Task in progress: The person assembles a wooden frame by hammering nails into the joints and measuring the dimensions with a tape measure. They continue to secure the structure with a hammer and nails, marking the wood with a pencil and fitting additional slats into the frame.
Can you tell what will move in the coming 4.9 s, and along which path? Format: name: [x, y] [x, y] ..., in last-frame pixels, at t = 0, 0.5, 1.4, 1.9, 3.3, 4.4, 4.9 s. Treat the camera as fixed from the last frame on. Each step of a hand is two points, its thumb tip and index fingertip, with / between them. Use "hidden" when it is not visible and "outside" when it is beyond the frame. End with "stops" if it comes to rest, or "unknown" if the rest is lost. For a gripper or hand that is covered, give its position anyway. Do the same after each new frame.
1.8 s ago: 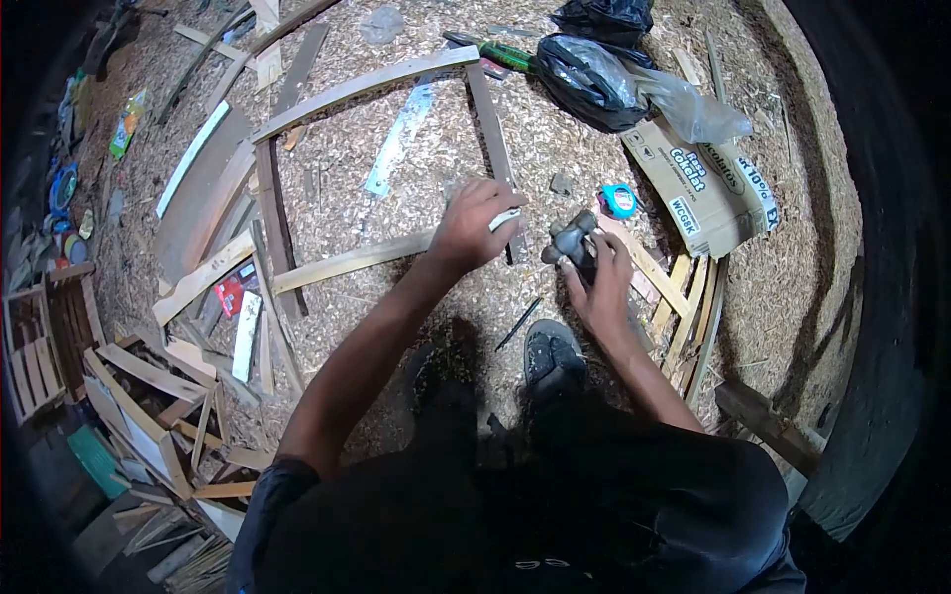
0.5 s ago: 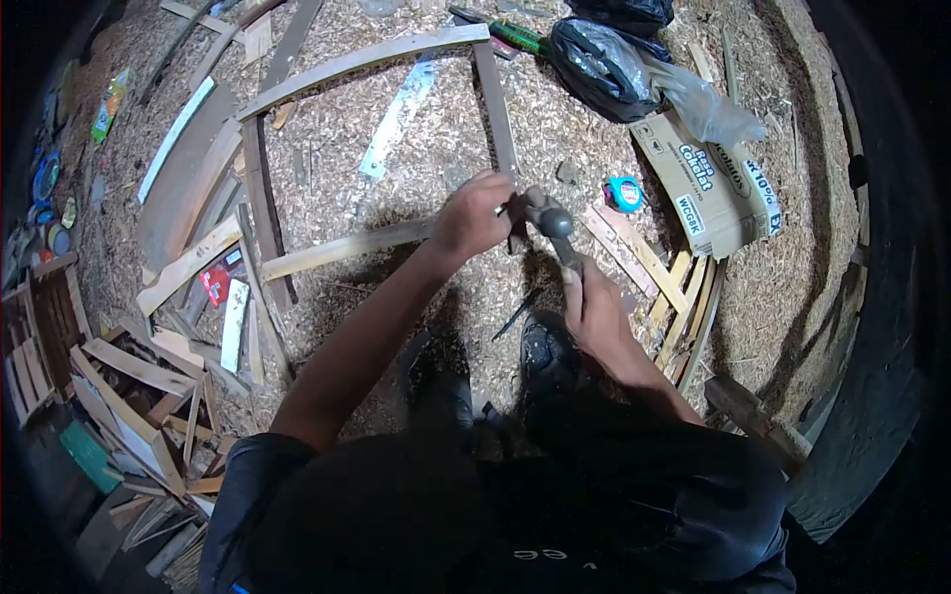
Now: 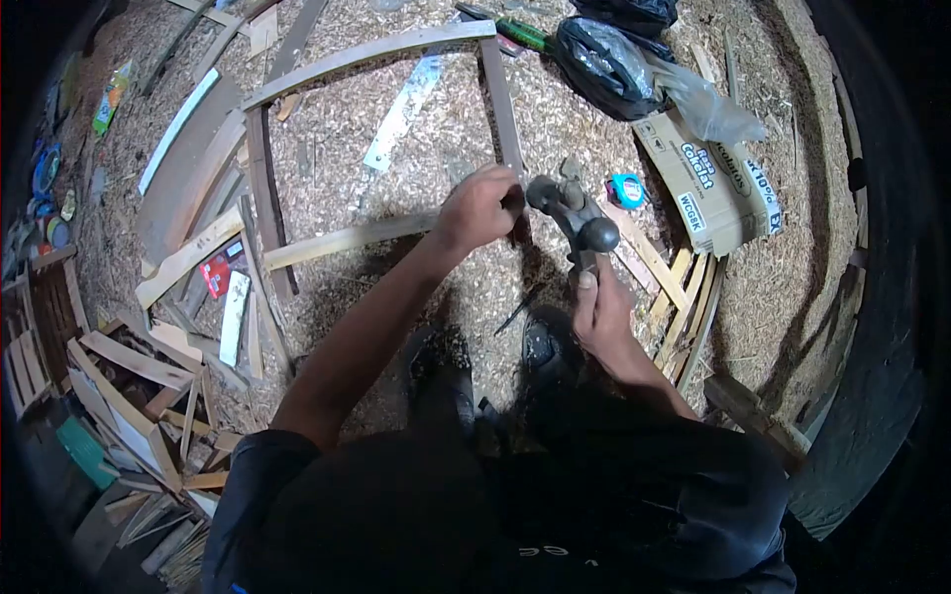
ball-peen hammer: [584, 252] [580, 239] [567, 244] [612, 239] [619, 303] [571, 240] [586, 253]
left hand: [517, 200]/[515, 196] [516, 201]/[517, 191] [508, 224]/[472, 211] [519, 220]/[473, 213] [517, 227]/[470, 214] [514, 222]/[467, 211] [504, 222]/[467, 214]
right hand: [576, 274]/[578, 257] [582, 261]/[583, 253] [568, 270]/[576, 250] [587, 263]/[593, 259] [577, 280]/[575, 268] [563, 259]/[562, 252] [558, 262]/[562, 250]

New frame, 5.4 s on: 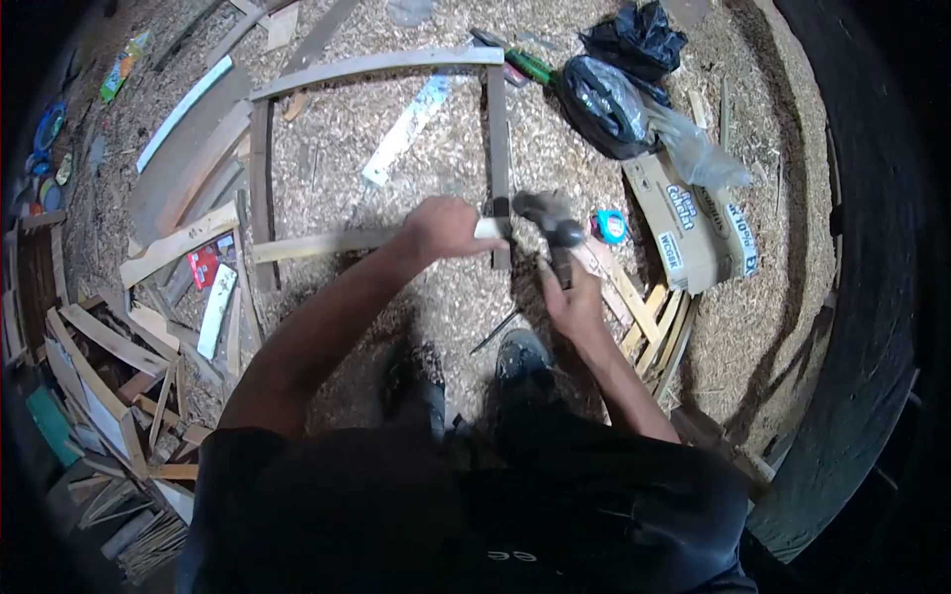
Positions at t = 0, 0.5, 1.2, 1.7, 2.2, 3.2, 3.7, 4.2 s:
ball-peen hammer: [559, 255] [555, 283] [589, 257] [562, 278] [556, 275] [563, 289] [555, 285] [557, 269]
right hand: [547, 270]/[551, 267] [540, 290]/[546, 280] [581, 269]/[569, 292] [553, 277]/[530, 297] [542, 288]/[551, 292] [553, 308]/[559, 323] [528, 279]/[514, 311] [536, 280]/[533, 309]

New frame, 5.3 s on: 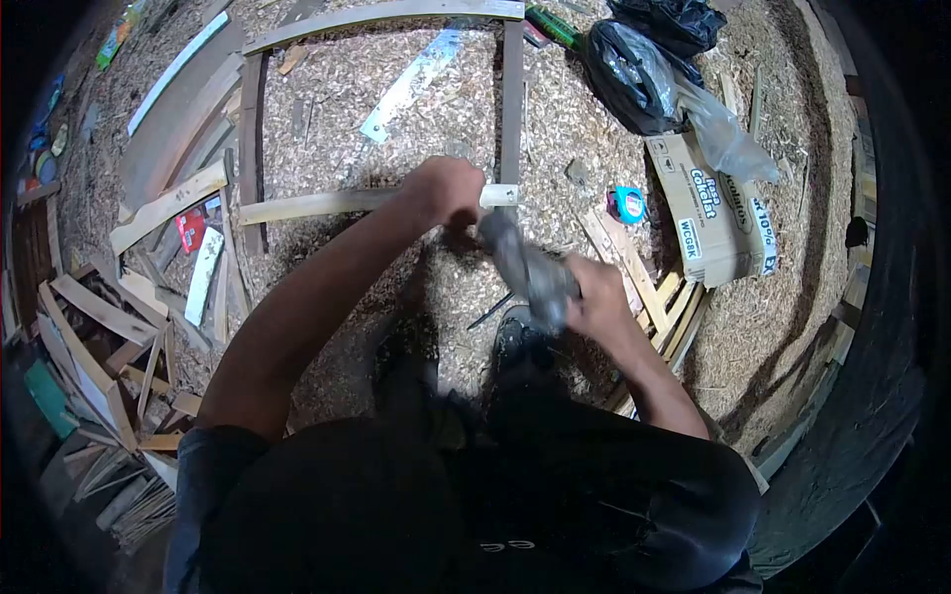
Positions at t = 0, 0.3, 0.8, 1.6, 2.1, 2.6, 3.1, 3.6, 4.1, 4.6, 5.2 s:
ball-peen hammer: [541, 282] [571, 252] [550, 237] [585, 260] [541, 256] [570, 252] [558, 239] [577, 267] [571, 247] [574, 254] [536, 255]
right hand: [552, 285]/[564, 278] [561, 277]/[568, 272] [559, 257]/[568, 251] [554, 262]/[554, 289] [510, 263]/[513, 285] [536, 263]/[542, 288] [547, 256]/[548, 256] [543, 272]/[547, 274] [546, 259]/[550, 282] [527, 263]/[532, 283] [505, 277]/[515, 299]

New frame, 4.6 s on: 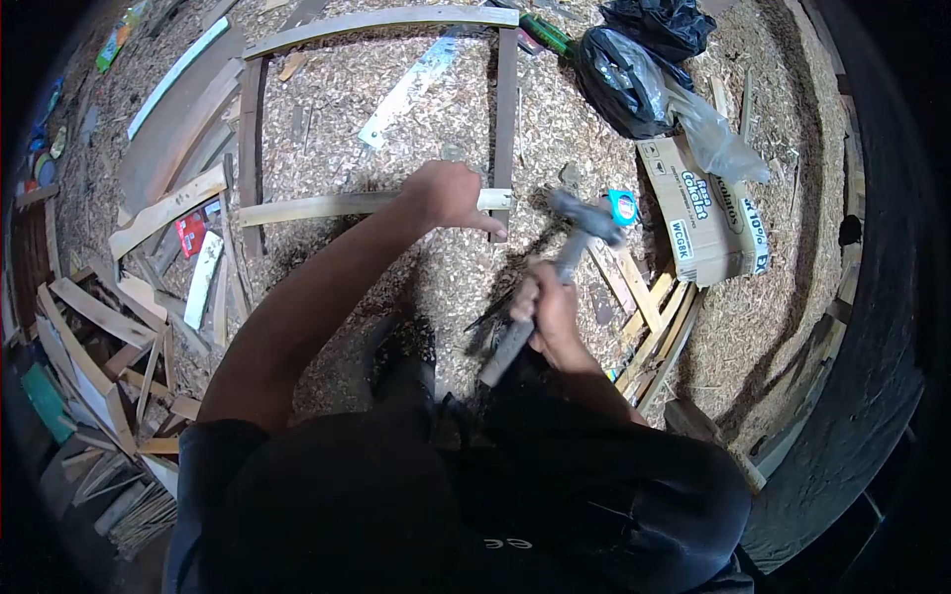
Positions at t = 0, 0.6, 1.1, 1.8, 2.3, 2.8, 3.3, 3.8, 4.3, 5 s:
ball-peen hammer: [568, 255] [532, 259] [600, 263] [585, 279] stops
rectangular wooden frame: [377, 125] [376, 123] [375, 129] [372, 132] [381, 119] [376, 120] [378, 109] [377, 110] [375, 114] [290, 42]
left hand: [497, 237]/[449, 203] [496, 236]/[451, 202] [477, 221]/[460, 193] [496, 200]/[471, 188] [487, 154]/[463, 168] [488, 152]/[463, 165] [469, 156]/[444, 175] [466, 156]/[437, 176] [468, 163]/[442, 178] [116, 154]/[311, 29]
right hand: [521, 265]/[527, 285] [501, 279]/[510, 301] [589, 272]/[602, 267] [484, 215]/[490, 205] [493, 214]/[501, 209] [504, 199]/[499, 196] [521, 211]/[501, 195] [519, 214]/[498, 195] [526, 212]/[501, 198] [489, 230]/[530, 143]

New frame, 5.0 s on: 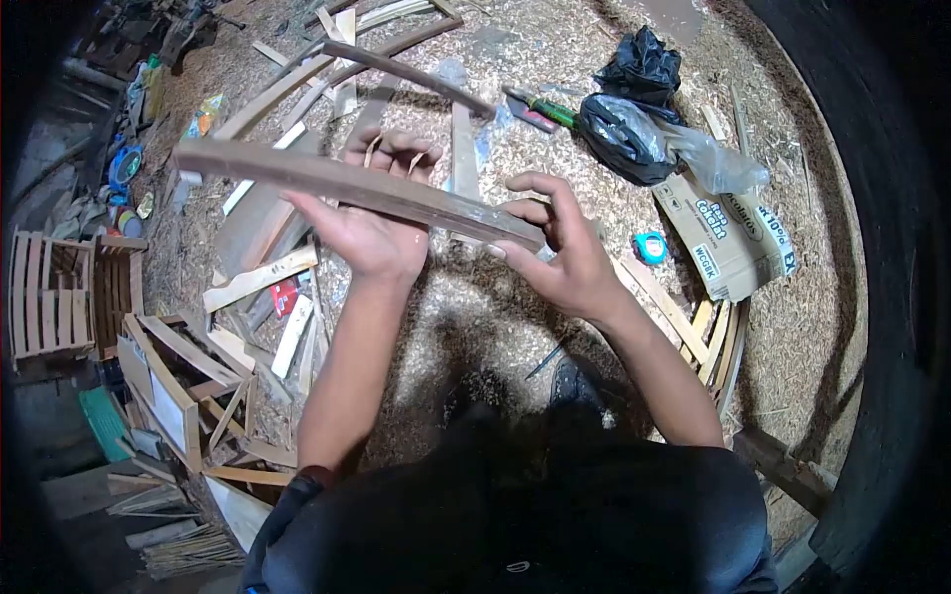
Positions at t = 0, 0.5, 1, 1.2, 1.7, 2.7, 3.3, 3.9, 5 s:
ball-peen hammer: [606, 298] [606, 298] [606, 298] [606, 298] [606, 298] [596, 292] [577, 266] [588, 240] [606, 242]
rectangular wooden frame: [371, 141] [356, 172] [394, 165] [421, 162] [411, 244] [422, 253] [425, 254] [426, 253] [443, 244]
left hand: [272, 188]/[381, 134] [279, 213]/[344, 223] [474, 87]/[508, 119] [510, 85]/[532, 123] [497, 167]/[509, 187] [528, 236]/[519, 208] [535, 203]/[519, 212] [532, 203]/[517, 215] [554, 197]/[540, 209]
right hand: [502, 247]/[515, 185] [472, 264]/[478, 205] [553, 246]/[545, 231] [571, 257]/[557, 254] [553, 257]/[553, 279] [595, 305]/[616, 280] [583, 289]/[583, 286] [607, 248]/[584, 268] [611, 257]/[597, 273]

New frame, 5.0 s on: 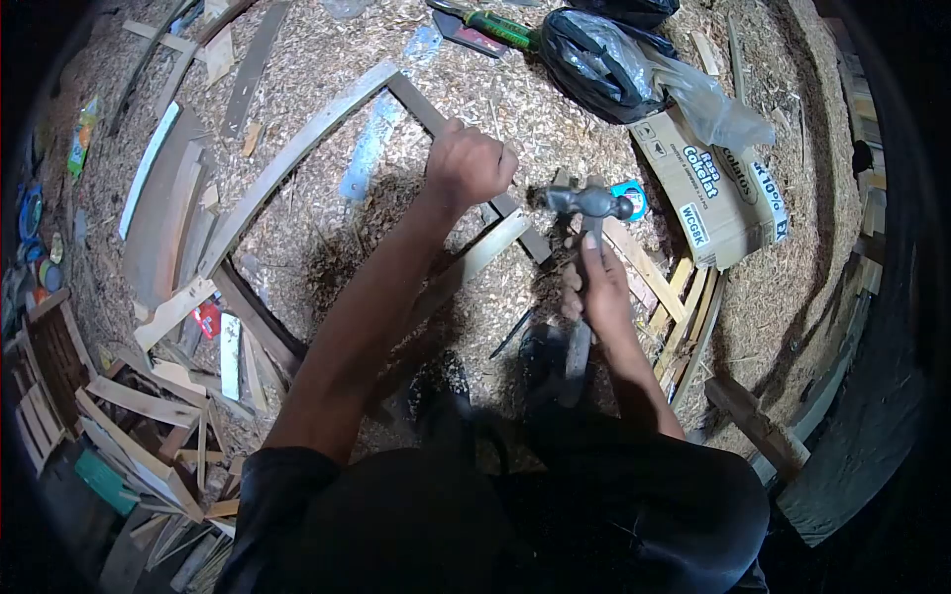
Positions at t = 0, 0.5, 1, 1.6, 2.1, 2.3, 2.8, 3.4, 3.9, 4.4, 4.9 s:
ball-peen hammer: [591, 235] [576, 244] [602, 258] [570, 244] [596, 218] [568, 231] [581, 259] [565, 262] [585, 298] [582, 251] [578, 259]
left hand: [509, 148]/[489, 164] [505, 150]/[489, 165] [515, 213]/[503, 151] [497, 241]/[474, 172] [497, 238]/[470, 170] [504, 239]/[470, 167] [508, 250]/[469, 166] stops
right hand: [590, 236]/[571, 251] [565, 249]/[556, 264] [583, 265]/[578, 264] [562, 259]/[561, 244] [576, 234]/[561, 240] [559, 248]/[548, 247] [561, 276]/[569, 264] [547, 275]/[560, 255] [556, 287]/[561, 275] [564, 271]/[566, 264] [556, 273]/[562, 258]

